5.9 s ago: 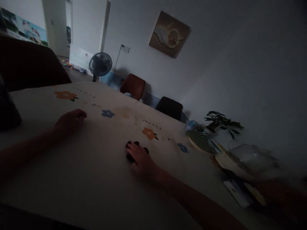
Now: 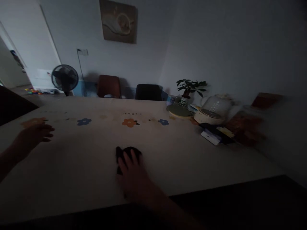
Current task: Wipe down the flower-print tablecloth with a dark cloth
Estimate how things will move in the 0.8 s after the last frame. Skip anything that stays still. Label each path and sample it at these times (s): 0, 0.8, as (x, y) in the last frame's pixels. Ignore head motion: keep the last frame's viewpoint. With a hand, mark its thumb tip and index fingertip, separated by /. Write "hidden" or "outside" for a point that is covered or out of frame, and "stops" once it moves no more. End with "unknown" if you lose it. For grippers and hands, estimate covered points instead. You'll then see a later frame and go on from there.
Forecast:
dark wiping cloth: (128, 157) (141, 151)
right hand: (114, 175)/(117, 158) (187, 157)/(185, 149)

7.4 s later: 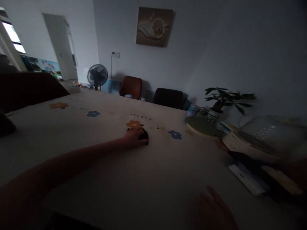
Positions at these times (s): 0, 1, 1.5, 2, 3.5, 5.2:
dark wiping cloth: (142, 135) (140, 122) (142, 117) (182, 153) (180, 126) (212, 175)
left hand: (146, 140)/(144, 135) (145, 121)/(141, 121) (146, 116)/(143, 116) (185, 157)/(191, 150) (187, 127)/(181, 125) (193, 151)/(194, 149)

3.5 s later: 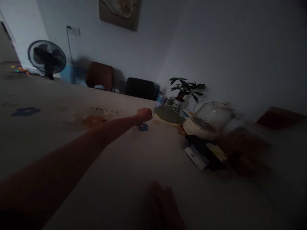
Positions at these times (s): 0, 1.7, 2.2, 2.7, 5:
dark wiping cloth: (148, 116) (160, 168) (160, 161) (122, 207) outside
left hand: (153, 117)/(149, 115) (142, 146)/(145, 142) (139, 126)/(139, 130) (89, 178)/(101, 179) unknown
right hand: (151, 199)/(147, 189) (180, 146)/(172, 150) (198, 145)/(188, 144) unknown

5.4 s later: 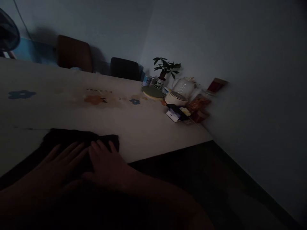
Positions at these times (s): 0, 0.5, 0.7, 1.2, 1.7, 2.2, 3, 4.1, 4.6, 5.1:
dark wiping cloth: (72, 148) (164, 140) (178, 138) (183, 137) (136, 145) (43, 154) outside (79, 137) (149, 134) (161, 133)
left hand: (89, 173)/(97, 149) (178, 151)/(176, 138) (193, 149)/(190, 137) (195, 149)/(192, 137) (137, 167)/(144, 149) (39, 166)/(52, 146) outside (91, 138)/(93, 125) (152, 134)/(148, 124) (161, 136)/(156, 124)
right hand: (78, 175)/(88, 148) (174, 144)/(171, 138) (190, 143)/(184, 140) (192, 142)/(189, 138) (142, 151)/(145, 137) (47, 154)/(57, 133) outside (89, 135)/(89, 121) (154, 134)/(152, 125) (164, 134)/(162, 127)

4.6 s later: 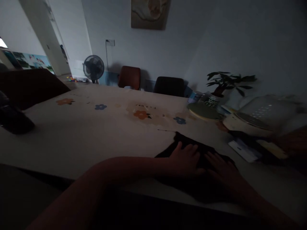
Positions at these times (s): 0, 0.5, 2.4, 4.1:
dark wiping cloth: (198, 167) (218, 173) (90, 159) (158, 160)
left hand: (208, 173)/(198, 154) (223, 182)/(211, 157) (66, 180)/(76, 175) unknown
right hand: (206, 170)/(202, 156) (223, 176)/(219, 163) (75, 183)/(83, 157) (149, 171)/(148, 146)

